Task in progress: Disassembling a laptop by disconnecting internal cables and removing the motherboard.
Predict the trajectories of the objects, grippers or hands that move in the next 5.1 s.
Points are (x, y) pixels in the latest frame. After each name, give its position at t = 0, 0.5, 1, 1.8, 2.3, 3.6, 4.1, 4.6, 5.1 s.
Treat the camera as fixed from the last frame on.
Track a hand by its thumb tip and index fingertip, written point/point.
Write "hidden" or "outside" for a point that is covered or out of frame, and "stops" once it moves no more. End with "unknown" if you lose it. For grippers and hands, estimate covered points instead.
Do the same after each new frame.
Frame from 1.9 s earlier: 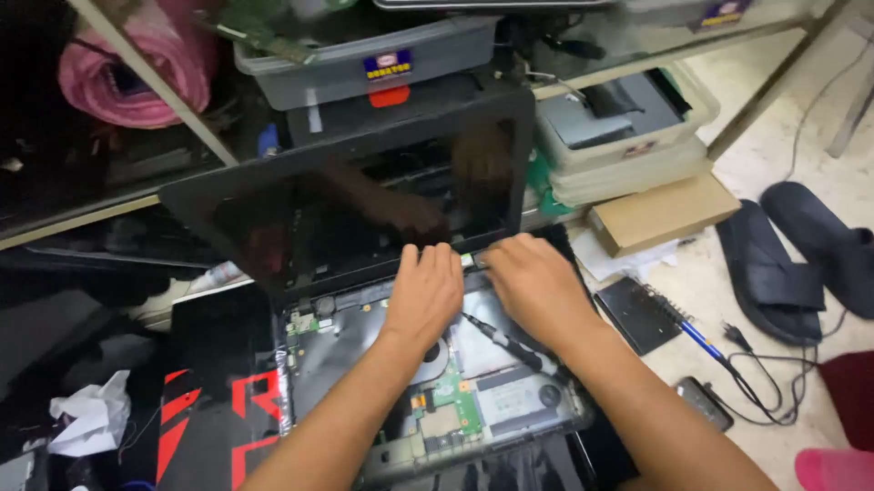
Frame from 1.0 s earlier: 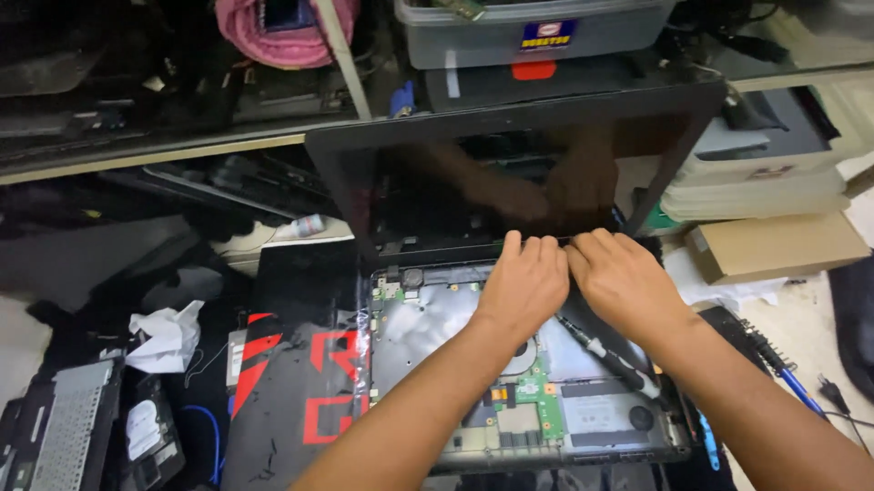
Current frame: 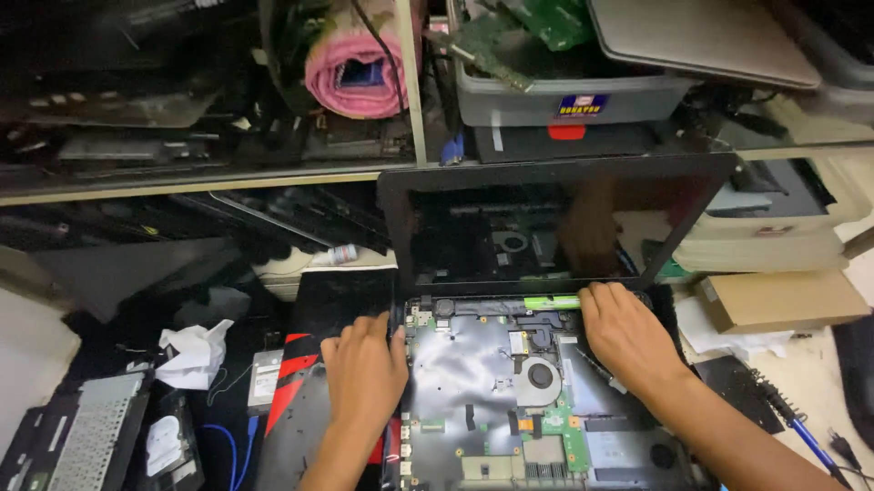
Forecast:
glossy black insulating sheet: (462, 375) (462, 375) (462, 375) (462, 375) (462, 375) (489, 379) (492, 373) (490, 385) (489, 390)
left hand: (399, 334)/(390, 315) (410, 321)/(406, 324) (412, 319)/(415, 303) (453, 324)/(450, 318) (458, 324)/(451, 321) (445, 331)/(448, 326) (469, 324)/(464, 329) (449, 371)/(469, 346) (450, 378)/(464, 355)
right hand: (603, 315)/(584, 291) (593, 312)/(588, 305) (583, 310)/(583, 301) (582, 308)/(582, 298) (583, 309)/(583, 299) (584, 309)/(583, 300) (587, 306)/(588, 299) (604, 312)/(585, 300) (608, 316)/(581, 293)

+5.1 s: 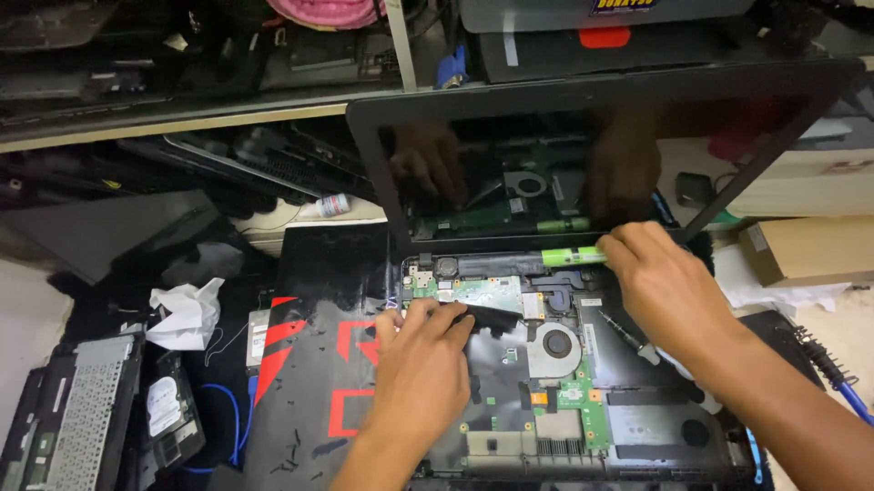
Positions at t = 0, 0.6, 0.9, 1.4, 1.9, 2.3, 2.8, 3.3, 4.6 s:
long green and black battery pack: (546, 259) (549, 263) (548, 262) (541, 262) (532, 264) (531, 264) (539, 252) (562, 295) outside
glossy black insulating sheet: (492, 371) (495, 372) (494, 372) (493, 373) (490, 370) (490, 371) (491, 372) (482, 366) (428, 423)
left hand: (450, 349)/(466, 322) (452, 346)/(469, 321) (451, 347)/(468, 322) (451, 346)/(467, 322) (451, 355)/(465, 322) (452, 354)/(465, 322) (454, 355)/(466, 327) (454, 350)/(456, 296) (231, 481)/(266, 480)
right hand: (638, 276)/(607, 249) (577, 283)/(583, 246) (578, 274)/(581, 256) (540, 278)/(556, 257) (542, 275)/(537, 245) (542, 275)/(538, 245) (542, 269)/(542, 240) (583, 310)/(558, 288) outside

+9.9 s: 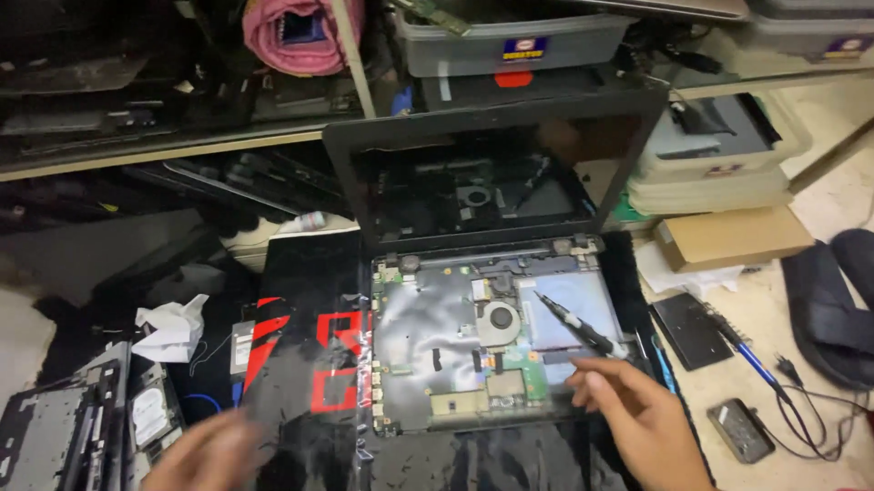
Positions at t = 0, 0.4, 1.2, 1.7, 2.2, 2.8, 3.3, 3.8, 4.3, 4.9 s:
glossy black insulating sheet: (429, 334) (429, 334) (429, 334) (439, 341) (439, 344) (434, 348) (439, 348) (447, 350) (451, 350) (454, 352)
left hand: (241, 429)/(249, 411) (376, 335)/(373, 318) (371, 341)/(377, 325) (372, 336)/(378, 324) (374, 336)/(377, 322) (391, 323)/(386, 279) (389, 325)/(388, 296) (403, 337)/(393, 330) stops
right hand: (595, 374)/(572, 369) (512, 312)/(507, 300) (454, 265)/(438, 261) (411, 278)/(408, 266) (423, 278)/(412, 259) (414, 308)/(407, 291) (411, 288)/(413, 283) (400, 283)/(406, 287) (418, 280)/(405, 288) (409, 280)/(399, 292)

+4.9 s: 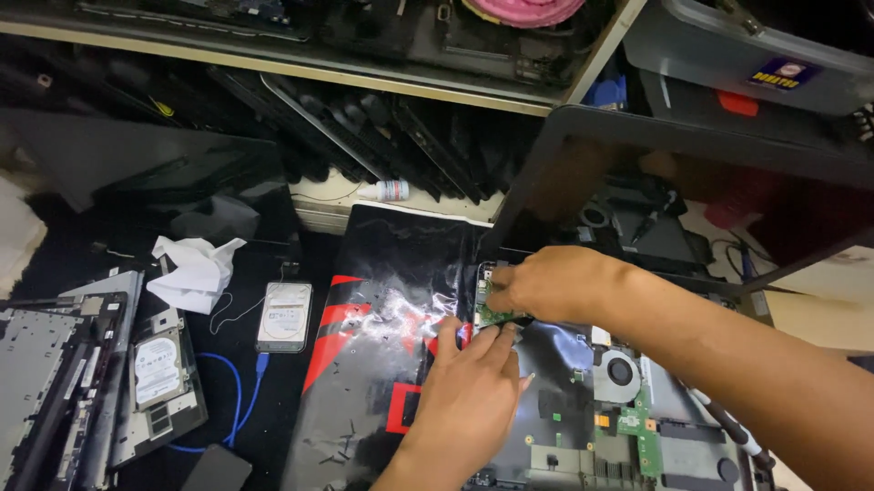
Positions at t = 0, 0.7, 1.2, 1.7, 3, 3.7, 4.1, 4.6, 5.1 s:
glossy black insulating sheet: (544, 387) (544, 389) (545, 389) (545, 388) (545, 387) (544, 388) (534, 387) (531, 374) (529, 374)
left hand: (529, 381)/(506, 363) (527, 383)/(505, 363) (528, 385)/(508, 361) (526, 386)/(508, 362) (525, 386)/(509, 357) (525, 385)/(510, 356) (513, 351)/(512, 354) (504, 291)/(507, 291) (510, 285)/(499, 290)
right hand: (528, 300)/(508, 308) (527, 313)/(530, 308) (528, 304)/(530, 306) (532, 285)/(533, 294) (522, 293)/(526, 300) (525, 289)/(528, 297) (540, 292)/(533, 293) (540, 293)/(535, 286) (538, 291)/(535, 286)

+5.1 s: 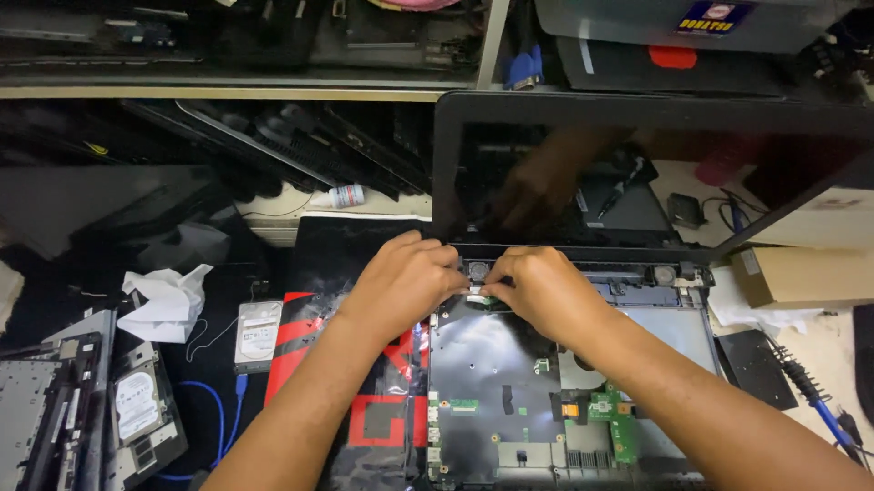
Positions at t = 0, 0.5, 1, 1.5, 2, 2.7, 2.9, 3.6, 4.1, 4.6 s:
glossy black insulating sheet: (494, 374) (495, 374) (496, 374) (495, 373) (494, 382) (501, 389) (502, 392) (491, 390) (524, 388) (532, 388)
left hand: (461, 285)/(452, 291) (460, 284)/(452, 291) (452, 286)/(458, 288) (453, 283)/(458, 285) (463, 281)/(454, 285) (478, 363)/(461, 337) (492, 391)/(465, 337) (478, 379)/(460, 320) (502, 378)/(518, 331) (478, 397)/(477, 372)
right hand: (492, 287)/(490, 282) (493, 291)/(490, 286) (497, 293)/(494, 290) (493, 293)/(485, 281) (494, 307)/(481, 284) (517, 289)/(471, 292) (488, 295)/(473, 288) (498, 299)/(481, 256) (631, 426)/(631, 419) (665, 466)/(653, 442)

